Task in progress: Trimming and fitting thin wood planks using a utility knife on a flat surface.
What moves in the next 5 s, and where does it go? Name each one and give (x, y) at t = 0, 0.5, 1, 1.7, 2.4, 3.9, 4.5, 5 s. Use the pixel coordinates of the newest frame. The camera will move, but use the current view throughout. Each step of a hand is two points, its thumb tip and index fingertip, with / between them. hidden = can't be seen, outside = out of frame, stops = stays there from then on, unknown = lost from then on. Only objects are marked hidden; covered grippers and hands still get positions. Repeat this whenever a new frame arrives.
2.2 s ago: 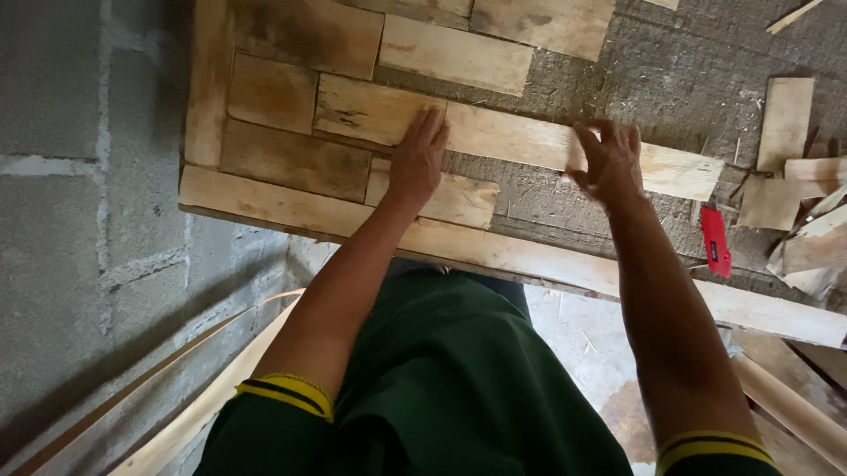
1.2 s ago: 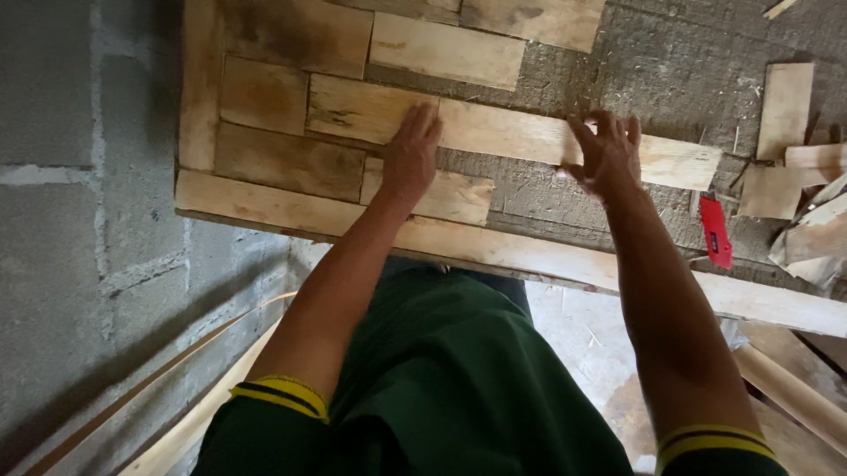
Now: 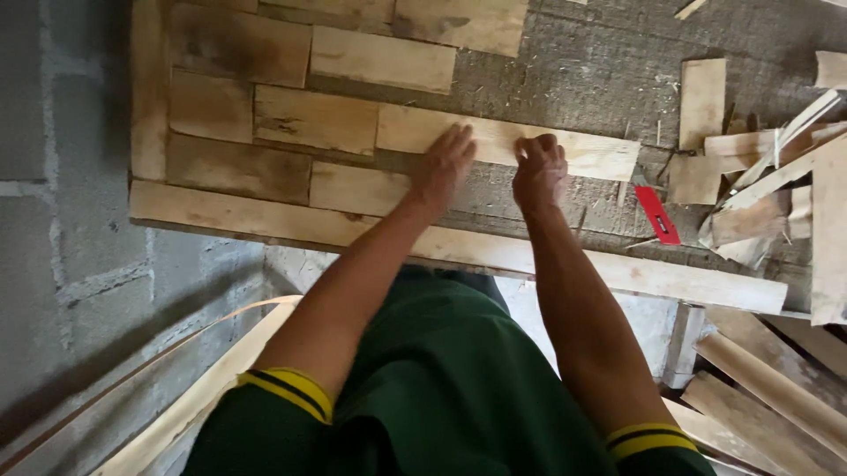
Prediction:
red utility knife: (656, 214) (656, 214) (673, 203) (498, 149) (495, 151) (492, 157) stops
left hand: (463, 160)/(470, 141) (475, 158)/(484, 133) (470, 153)/(476, 132) (462, 162)/(477, 135) (459, 159)/(477, 133) (476, 147)/(482, 137) stops
right hand: (521, 153)/(518, 146) (607, 175)/(619, 155) (671, 216)/(694, 207) (505, 183)/(511, 138) (494, 187)/(508, 137) (487, 189)/(506, 139) (484, 187)/(503, 137) (481, 185)/(501, 139)

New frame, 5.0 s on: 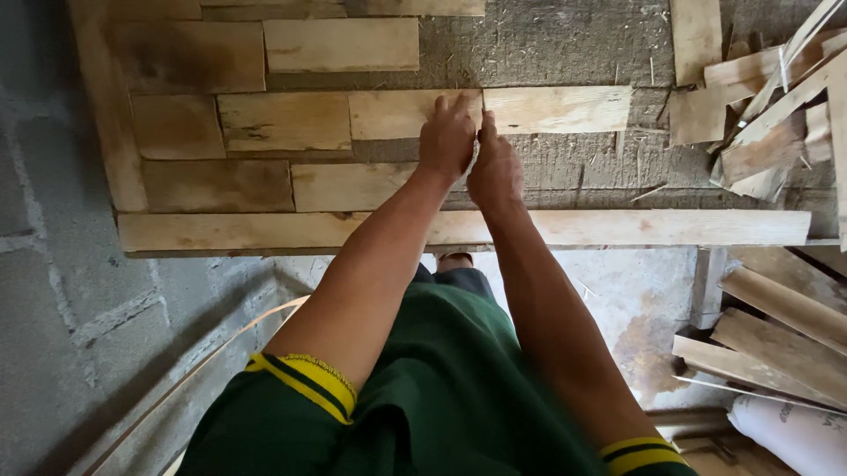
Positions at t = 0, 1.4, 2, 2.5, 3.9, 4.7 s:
red utility knife: (483, 130) (483, 162) (496, 133) (489, 127) (489, 177) (489, 130)
left hand: (469, 126)/(464, 125) (472, 123)/(474, 121) (466, 127)/(466, 125) (469, 119)/(471, 98) (478, 131)/(472, 125) (476, 129)/(469, 120)
right hand: (480, 162)/(494, 110) (491, 192)/(489, 146) (501, 164)/(504, 123) (492, 156)/(497, 110) (502, 209)/(493, 163) (493, 156)/(498, 112)

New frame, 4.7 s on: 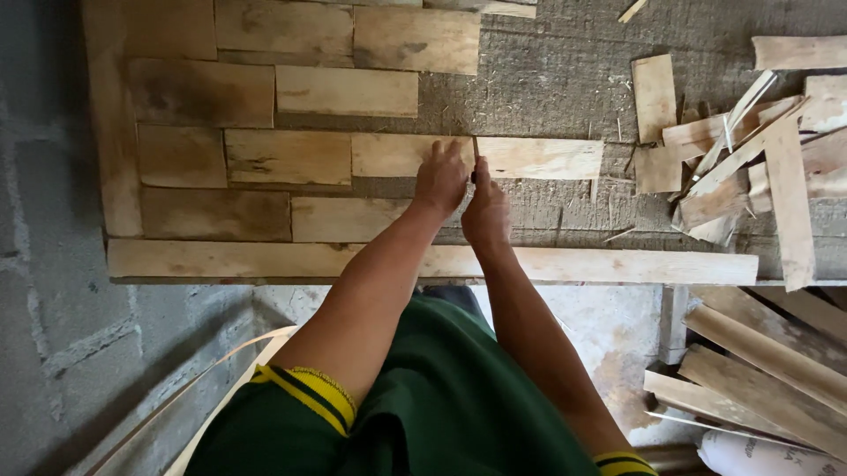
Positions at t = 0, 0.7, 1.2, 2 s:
red utility knife: (475, 169) (474, 185) (514, 222) hidden
long pale wood plank: (478, 156) (473, 163) (413, 157) (410, 149)
left hand: (462, 168)/(457, 159) (458, 175)/(456, 163) (460, 173)/(456, 165) (430, 165)/(448, 132)
right hand: (478, 194)/(483, 154) (486, 208)/(478, 168) (521, 232)/(515, 211) (603, 180)/(623, 151)

